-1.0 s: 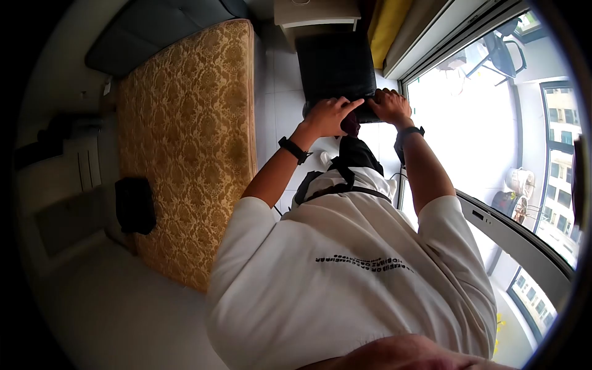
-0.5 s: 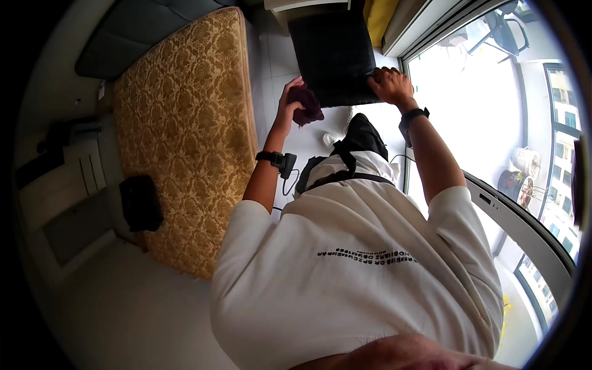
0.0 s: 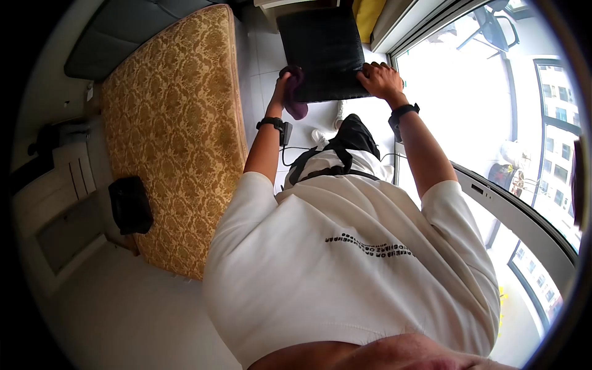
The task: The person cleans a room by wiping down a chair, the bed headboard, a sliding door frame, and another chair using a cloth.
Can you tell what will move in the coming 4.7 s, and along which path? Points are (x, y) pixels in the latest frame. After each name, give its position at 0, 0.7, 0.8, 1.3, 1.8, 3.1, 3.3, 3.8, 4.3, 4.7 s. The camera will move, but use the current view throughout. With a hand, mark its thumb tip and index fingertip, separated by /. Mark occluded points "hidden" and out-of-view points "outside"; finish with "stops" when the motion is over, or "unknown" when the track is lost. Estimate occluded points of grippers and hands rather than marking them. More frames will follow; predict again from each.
black leather chair: (323, 57) (330, 87) (331, 88) (339, 87) (339, 90) (333, 98) (332, 105) (325, 128) (330, 129) (335, 127)
purple cloth: (295, 95) (312, 135) (311, 133) (318, 126) (357, 139) (317, 154) (316, 154) (308, 145) (361, 138) (333, 157)
left hand: (289, 72)/(298, 69) (313, 123)/(317, 114) (314, 120)/(314, 111) (320, 120)/(304, 122) (350, 149)/(348, 127) (325, 157)/(317, 155) (323, 162)/(318, 160) (323, 178)/(318, 175) stops
right hand: (359, 73)/(366, 72) (365, 133)/(366, 111) (364, 134)/(365, 112) (362, 141)/(364, 116) (362, 148)/(365, 131) (333, 162)/(311, 145) (329, 161)/(310, 150) (317, 145)/(306, 139) (350, 141)/(353, 136) (334, 160)/(335, 149)

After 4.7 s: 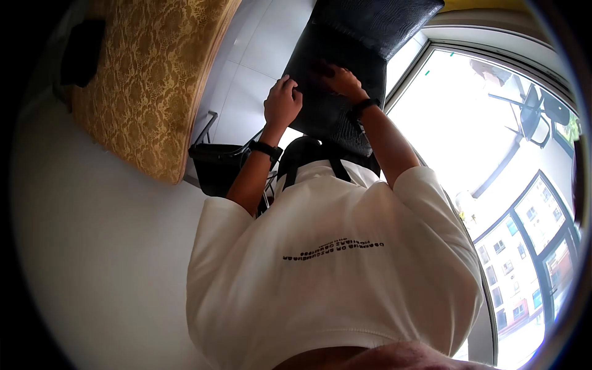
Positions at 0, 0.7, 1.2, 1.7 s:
black leather chair: (352, 42) (358, 48) (368, 52) (368, 52)
purple cloth: (321, 74) (323, 92) (347, 116) (333, 93)
left hand: (295, 91)/(294, 85) (298, 86)/(281, 76) (312, 94)/(305, 70) (320, 110)/(311, 79)
right hand: (321, 77)/(328, 67) (317, 97)/(323, 84) (338, 102)/(344, 101) (338, 102)/(337, 92)

